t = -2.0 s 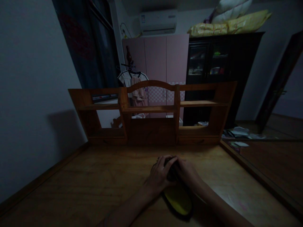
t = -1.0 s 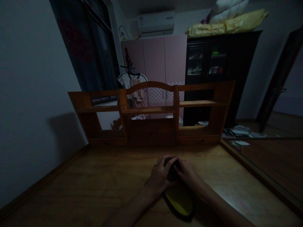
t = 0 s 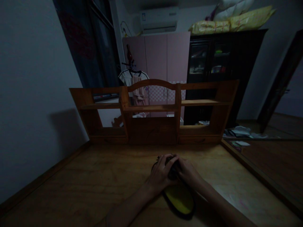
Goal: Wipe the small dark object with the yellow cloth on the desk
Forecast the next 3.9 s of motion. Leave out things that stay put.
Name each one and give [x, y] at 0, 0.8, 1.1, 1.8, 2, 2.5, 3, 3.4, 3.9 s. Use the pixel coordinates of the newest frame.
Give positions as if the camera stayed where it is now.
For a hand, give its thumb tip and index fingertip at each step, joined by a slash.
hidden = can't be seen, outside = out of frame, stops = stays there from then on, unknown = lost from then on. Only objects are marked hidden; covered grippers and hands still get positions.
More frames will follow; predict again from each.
yellow and gray cloth: [179, 194] [178, 184] [173, 163] [173, 161] [172, 159] [180, 185] [181, 187] [182, 189] [182, 190]
left hand: [177, 181]/[178, 157] [177, 183]/[177, 157] [174, 175]/[177, 158] [177, 182]/[179, 157] stops

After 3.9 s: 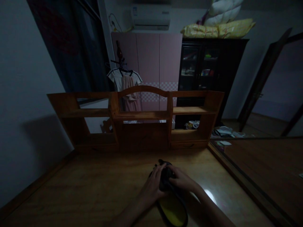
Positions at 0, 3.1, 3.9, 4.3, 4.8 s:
yellow and gray cloth: [172, 201] [172, 200] [172, 199] [172, 195] [169, 179]

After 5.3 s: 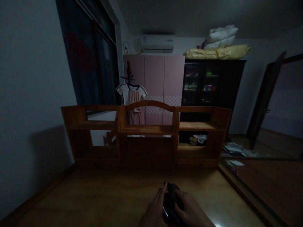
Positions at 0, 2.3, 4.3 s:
small dark glossy object: [167, 211] [164, 202] [167, 212]
yellow and gray cloth: [175, 207] [176, 220] [178, 222]
left hand: [176, 225]/[166, 182] [173, 216]/[167, 189] outside/[173, 191]
right hand: [176, 204]/[171, 198] [178, 199]/[173, 188] unknown

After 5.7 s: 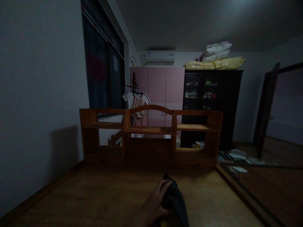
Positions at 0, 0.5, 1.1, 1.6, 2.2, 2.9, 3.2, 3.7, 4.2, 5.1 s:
yellow and gray cloth: [176, 205] [176, 218] [176, 222] [176, 219] [176, 226] outside outside outside outside outside

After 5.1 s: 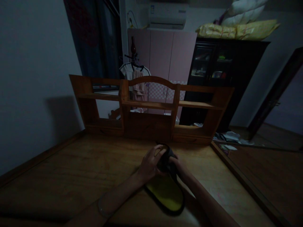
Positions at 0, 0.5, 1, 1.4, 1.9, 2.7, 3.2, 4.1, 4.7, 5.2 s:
yellow and gray cloth: [166, 187] [161, 187] [168, 187] [173, 186] [175, 188] [162, 184] [165, 187] stops
left hand: [167, 172]/[167, 151] [170, 174]/[166, 151] [168, 177]/[167, 152] [170, 178]/[168, 153] [171, 180]/[168, 153] [167, 168]/[166, 150] [172, 176]/[169, 152] [168, 171]/[167, 149] [167, 170]/[167, 151] [171, 181]/[168, 153]
right hand: [169, 159]/[165, 156] [169, 153]/[163, 155] unknown

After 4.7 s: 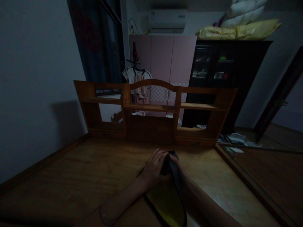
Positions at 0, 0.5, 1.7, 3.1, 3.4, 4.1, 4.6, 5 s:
small dark glossy object: [165, 166] [167, 172] [162, 166] [163, 164] [165, 164] [165, 162] [163, 161] [162, 159]
yellow and gray cloth: [168, 195] [167, 193] [171, 190] [166, 191] [173, 192] [169, 191] [167, 190] [173, 184]
left hand: [170, 175]/[170, 154] [174, 187]/[171, 157] [166, 169]/[168, 152] [165, 166]/[169, 152] [171, 176]/[169, 150] [174, 177]/[168, 151] [170, 168]/[167, 151] [165, 160]/[167, 154]
right hand: [172, 157]/[166, 158] [172, 155]/[167, 157] [166, 168]/[166, 155] [166, 163]/[165, 157] [171, 159]/[172, 162] unknown

